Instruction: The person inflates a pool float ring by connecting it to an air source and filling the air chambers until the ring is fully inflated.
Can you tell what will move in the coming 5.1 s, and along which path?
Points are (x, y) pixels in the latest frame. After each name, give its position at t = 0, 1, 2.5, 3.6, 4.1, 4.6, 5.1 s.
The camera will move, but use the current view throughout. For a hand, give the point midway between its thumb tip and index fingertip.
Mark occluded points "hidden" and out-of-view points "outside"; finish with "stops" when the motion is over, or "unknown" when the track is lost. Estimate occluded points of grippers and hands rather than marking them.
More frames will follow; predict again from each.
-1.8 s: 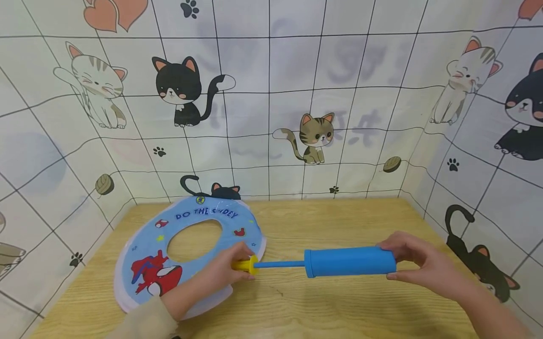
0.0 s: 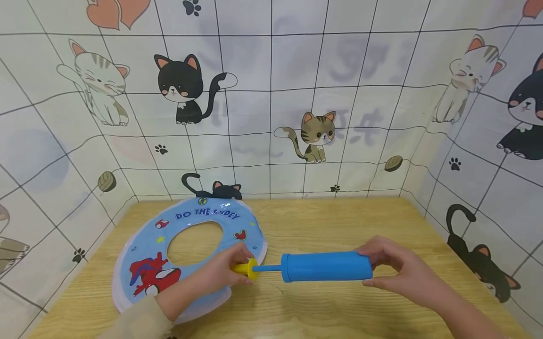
blue hand air pump with yellow nozzle: (312, 267) (305, 268) (327, 260) (309, 264) (333, 264) (319, 270) (300, 268)
left hand: (257, 270) (257, 270) (249, 263) (265, 265) (250, 266) (257, 268) (270, 266)
right hand: (364, 267) (352, 267) (386, 256) (357, 264) (397, 262) (370, 270) (342, 267)

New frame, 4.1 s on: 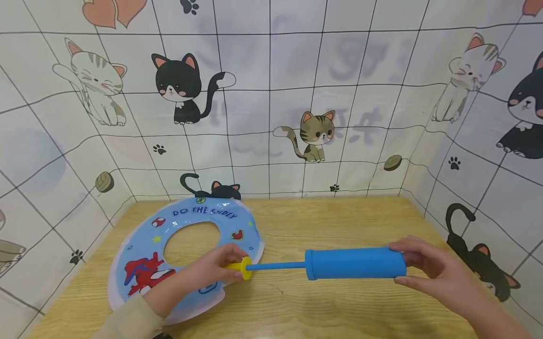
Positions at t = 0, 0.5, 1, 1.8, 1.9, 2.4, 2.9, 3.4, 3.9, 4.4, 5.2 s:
blue hand air pump with yellow nozzle: (333, 265) (318, 271) (299, 268) (327, 265) (333, 264) (324, 269) (302, 267) (307, 267) (339, 268) (327, 267) (307, 270)
light blue Spider-Man swim ring: (157, 257) (158, 258) (164, 259) (160, 256) (158, 257) (157, 258) (162, 260) (163, 258) (158, 258) (160, 259) (167, 261)
left hand: (250, 267) (256, 269) (269, 267) (255, 264) (252, 265) (254, 267) (268, 267) (266, 265) (255, 266) (260, 266) (274, 267)
right hand: (397, 263) (370, 270) (341, 268) (386, 263) (393, 263) (382, 268) (346, 268) (356, 270) (404, 267) (384, 268) (354, 274)

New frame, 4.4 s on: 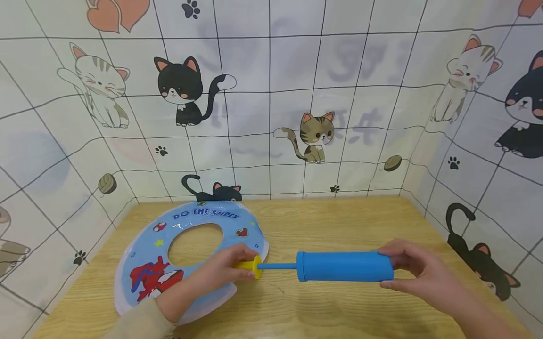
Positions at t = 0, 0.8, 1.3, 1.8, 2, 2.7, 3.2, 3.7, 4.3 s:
blue hand air pump with yellow nozzle: (327, 266) (307, 270) (329, 265) (326, 270) (315, 271) (297, 273) (317, 268) (331, 271) (309, 269)
left hand: (261, 266) (275, 267) (258, 264) (252, 268) (255, 269) (269, 272) (257, 268) (250, 270) (265, 269)
right hand: (384, 267) (354, 273) (389, 267) (386, 272) (368, 273) (340, 278) (370, 271) (393, 271) (355, 271)

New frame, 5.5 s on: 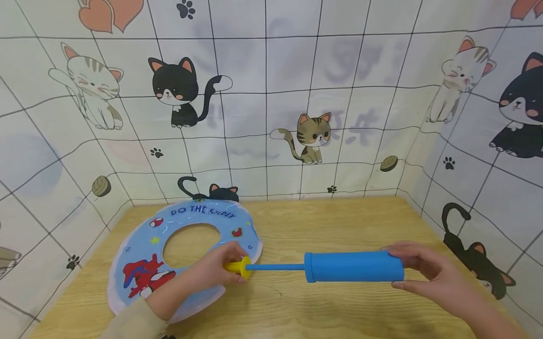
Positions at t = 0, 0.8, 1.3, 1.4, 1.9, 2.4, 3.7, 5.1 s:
blue hand air pump with yellow nozzle: (332, 266) (311, 272) (305, 275) (309, 272) (332, 268) (333, 268) (322, 268) (302, 272)
light blue Spider-Man swim ring: (156, 258) (160, 261) (165, 264) (165, 263) (160, 258) (158, 260) (163, 260) (164, 261)
left hand: (250, 269) (264, 271) (273, 274) (272, 273) (257, 269) (259, 271) (264, 270) (270, 274)
right hand: (395, 267) (358, 271) (348, 274) (354, 273) (393, 268) (391, 266) (375, 268) (345, 275)

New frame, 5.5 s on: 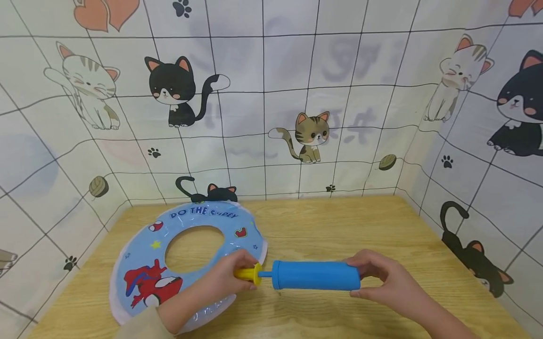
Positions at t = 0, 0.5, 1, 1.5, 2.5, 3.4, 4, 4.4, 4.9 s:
blue hand air pump with yellow nozzle: (305, 275) (329, 273) (316, 275) (300, 276) (327, 271) (292, 273) (297, 273) (319, 272) (318, 273)
left hand: (262, 276) (245, 276) (253, 277) (268, 280) (244, 273) (257, 274) (253, 276) (246, 275) (250, 279)
right hand: (351, 277) (388, 273) (371, 274) (343, 278) (389, 274) (335, 280) (342, 277) (374, 273) (375, 271)

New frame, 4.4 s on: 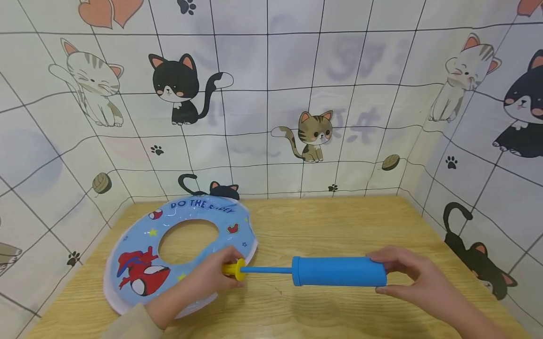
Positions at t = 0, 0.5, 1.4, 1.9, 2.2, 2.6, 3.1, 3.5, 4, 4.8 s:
blue hand air pump with yellow nozzle: (321, 271) (320, 272) (299, 274) (311, 272) (323, 272) (315, 273) (304, 274) (303, 276) (317, 277) (312, 277)
light blue Spider-Man swim ring: (153, 253) (154, 255) (164, 258) (158, 251) (154, 249) (158, 250) (168, 254) (167, 256) (158, 252) (160, 254)
left hand: (247, 273) (251, 277) (270, 278) (249, 275) (241, 274) (252, 272) (272, 274) (270, 279) (248, 279) (258, 281)
right hand: (377, 274) (377, 272) (340, 276) (366, 274) (385, 274) (370, 276) (347, 277) (347, 278) (374, 277) (362, 277)

